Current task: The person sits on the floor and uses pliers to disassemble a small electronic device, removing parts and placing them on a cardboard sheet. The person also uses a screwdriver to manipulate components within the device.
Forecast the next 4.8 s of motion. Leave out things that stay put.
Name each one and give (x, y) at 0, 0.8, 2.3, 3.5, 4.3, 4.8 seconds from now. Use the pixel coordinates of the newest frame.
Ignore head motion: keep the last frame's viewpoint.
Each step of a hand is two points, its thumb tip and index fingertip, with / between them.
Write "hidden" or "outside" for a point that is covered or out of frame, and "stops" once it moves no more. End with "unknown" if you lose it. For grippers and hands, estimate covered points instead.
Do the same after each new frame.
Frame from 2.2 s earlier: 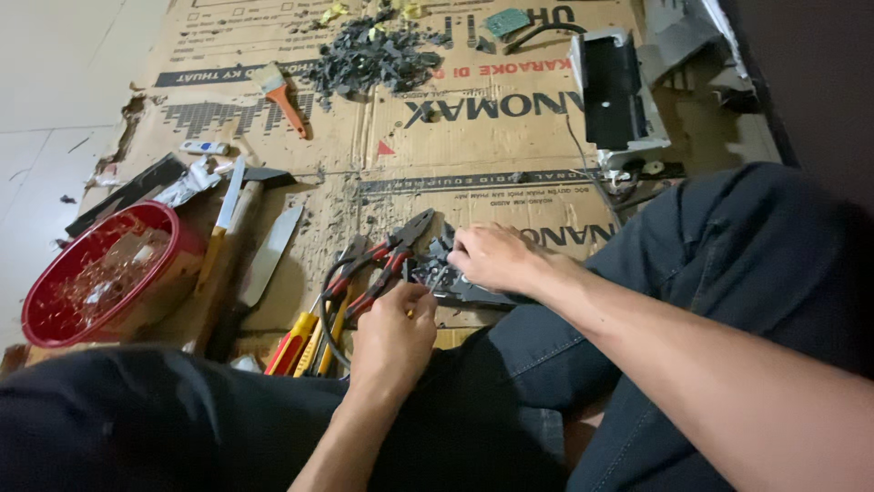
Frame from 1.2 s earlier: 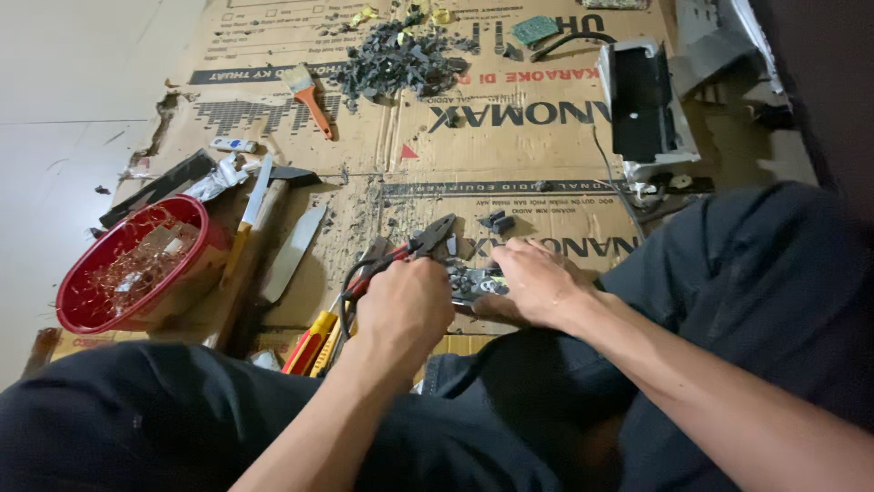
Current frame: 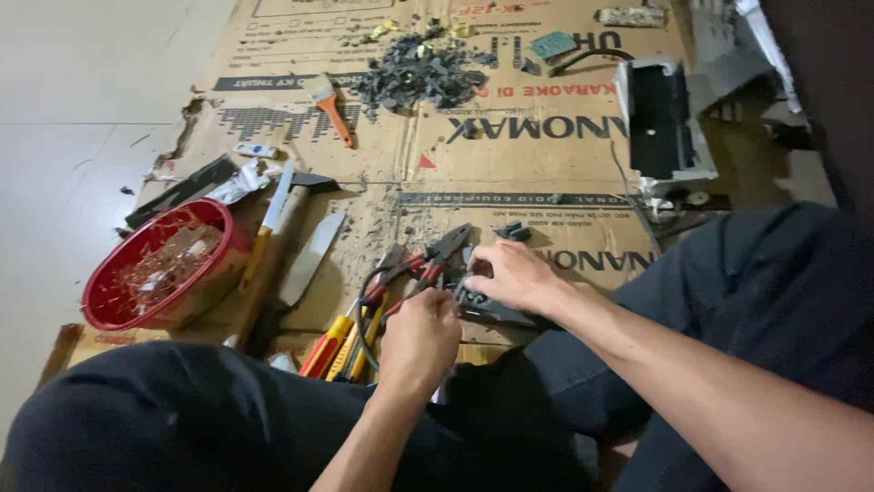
thin metal screwdriver: (457, 288) (456, 299) (487, 278) hidden hidden hidden
left hand: (451, 305)/(458, 300) (455, 315)/(456, 310) (465, 292)/(484, 304) (455, 322)/(465, 336) (466, 321)/(468, 320) (459, 324)/(462, 343)
right hand: (467, 284)/(476, 276) (513, 240)/(532, 230) (492, 278)/(497, 280) (494, 278)/(508, 276) (522, 291)/(530, 290) (503, 273)/(521, 287)

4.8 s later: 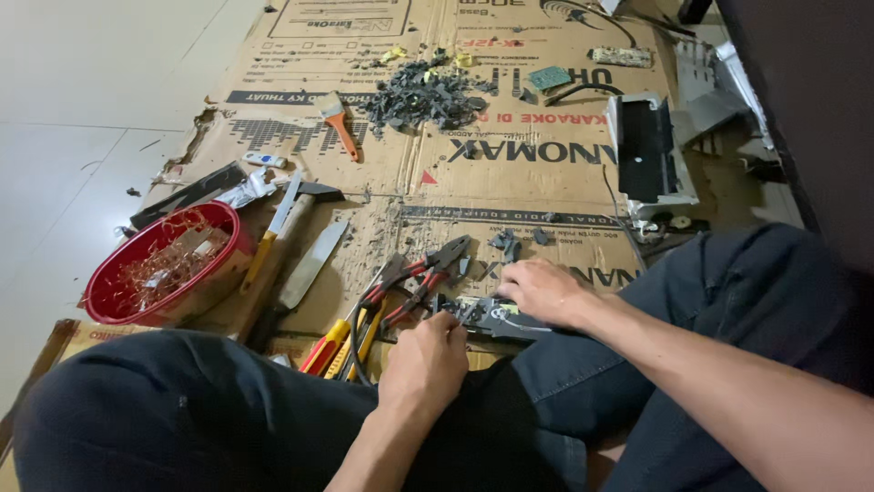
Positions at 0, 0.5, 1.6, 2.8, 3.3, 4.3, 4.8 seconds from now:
black plastic electronic device: (497, 320) (497, 320) (495, 287) (486, 289) (483, 281) (484, 288) (484, 290)
left hand: (458, 328)/(459, 347) (459, 327)/(464, 344) (448, 307)/(456, 317) (442, 298)/(443, 312) (461, 320)/(460, 317) (431, 298)/(442, 294) (442, 303)/(454, 305)
right hand: (500, 284)/(516, 299) (528, 242)/(535, 223) (498, 318)/(509, 272) (482, 313)/(504, 277) (479, 304)/(502, 276) (480, 303)/(503, 272) (484, 314)/(507, 276)

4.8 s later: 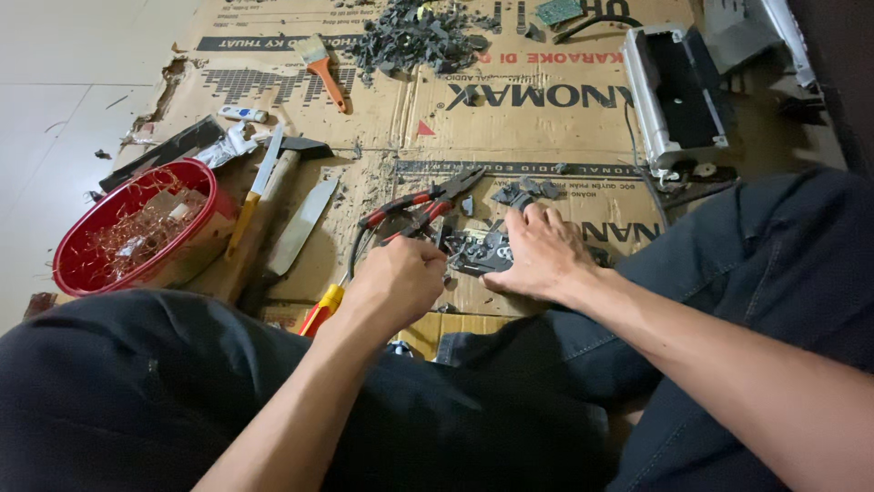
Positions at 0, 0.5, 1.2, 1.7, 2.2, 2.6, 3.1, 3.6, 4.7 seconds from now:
thin metal screwdriver: (441, 238) (439, 240) (437, 243) (449, 246) hidden hidden hidden hidden (391, 206)
left hand: (441, 266)/(455, 268) (441, 260)/(442, 272) (443, 265)/(452, 261) (435, 259)/(451, 271) (440, 256)/(436, 266) (456, 250)/(452, 261) (455, 271)/(455, 270) (458, 251)/(461, 246) (391, 229)/(389, 238)
right hand: (487, 277)/(511, 234) (494, 264)/(510, 239) (476, 282)/(512, 234) (496, 289)/(518, 239) (482, 295)/(518, 237) (521, 266)/(524, 241) (512, 271)/(518, 238) (484, 282)/(518, 231) (489, 271)/(515, 225)

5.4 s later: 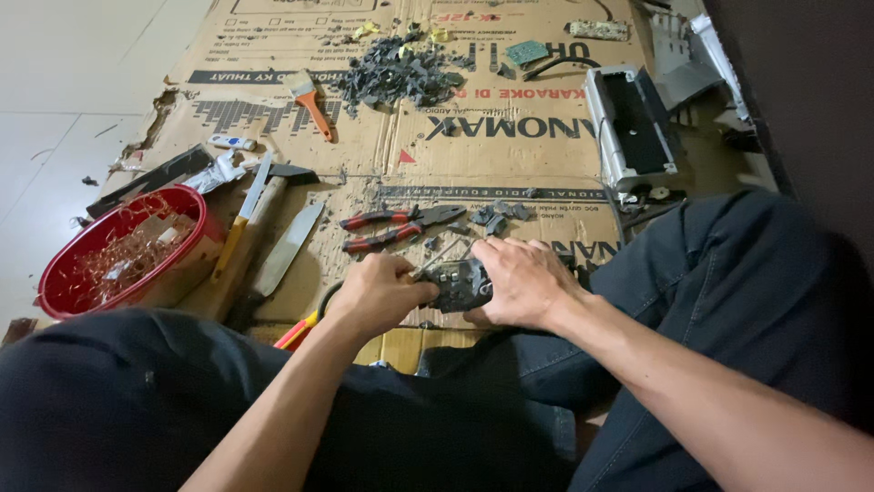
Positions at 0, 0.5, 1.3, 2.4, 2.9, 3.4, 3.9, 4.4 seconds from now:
thin metal screwdriver: (432, 260) (421, 247) (431, 258) (416, 244) (422, 251) (406, 235) (424, 250) (424, 248)
left hand: (435, 293)/(417, 299) (423, 277)/(417, 282) (429, 284)/(422, 291) (428, 278)/(428, 270) (428, 281)/(425, 285) (426, 271)/(422, 272) (431, 282)/(420, 273) (440, 294)/(430, 275)
right hand: (463, 317)/(479, 269) (468, 306)/(476, 262) (471, 315)/(485, 277) (488, 293)/(478, 270) (502, 287)/(482, 274) (499, 287)/(477, 263) (487, 299)/(478, 271) (492, 297)/(481, 269)

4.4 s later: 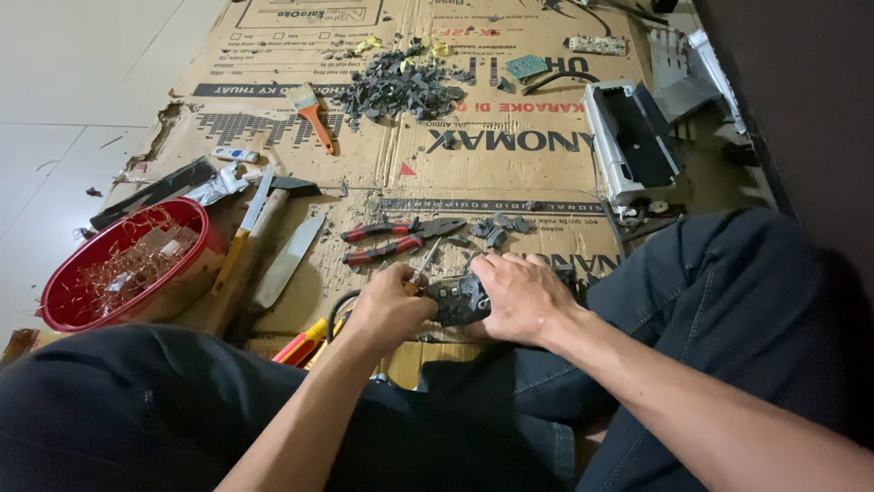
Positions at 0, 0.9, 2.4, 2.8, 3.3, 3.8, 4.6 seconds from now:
thin metal screwdriver: (423, 264) (420, 270) (421, 271) (414, 272) (420, 270) (402, 267) (420, 270)
left hand: (438, 310)/(429, 290) (429, 310)/(427, 308) (428, 309)/(415, 298) (430, 305)/(418, 305) (426, 302)/(420, 297) (413, 300)/(411, 296) (425, 304)/(423, 300)
right hand: (490, 314)/(479, 285) (465, 337)/(481, 292) (475, 329)/(475, 288) stops

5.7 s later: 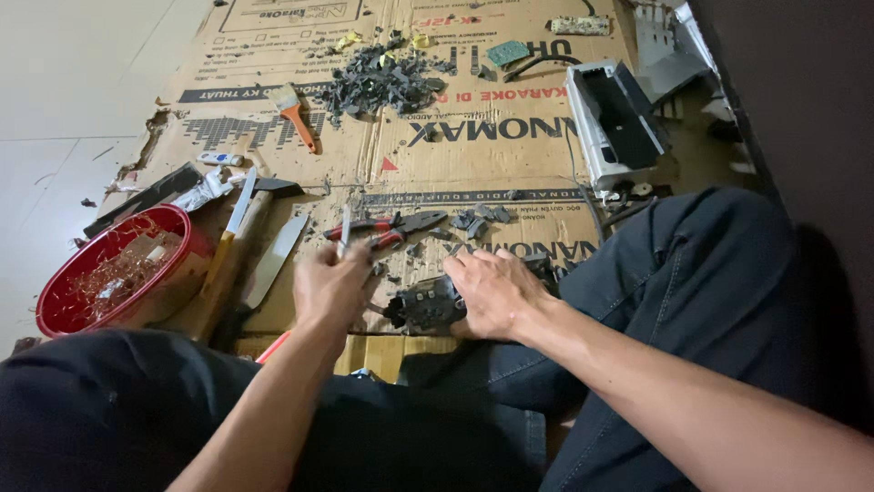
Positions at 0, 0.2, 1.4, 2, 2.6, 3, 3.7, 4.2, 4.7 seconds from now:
black plastic electronic device: (434, 303) (436, 298) (440, 298) (441, 297) (458, 293) (441, 295) (448, 294) (456, 289) (443, 295)
thin metal screwdriver: (344, 232) (336, 221) (400, 304) (404, 303) (404, 296) (403, 293) hidden hidden (409, 289)
left hand: (365, 248)/(367, 259) (349, 243)/(349, 261) (385, 329)/(388, 345) (394, 329)/(391, 348) (432, 309)/(427, 315) (393, 320)/(392, 329) (394, 282)/(397, 299) (418, 294)/(420, 302) (401, 313)/(406, 299)
right hand: (466, 311)/(461, 284) (452, 305)/(454, 278) (456, 321)/(456, 277) (456, 322)/(458, 279) (461, 275)/(464, 280) (447, 320)/(460, 278) (447, 321)/(468, 280) (456, 280)/(468, 282) (443, 329)/(463, 282)

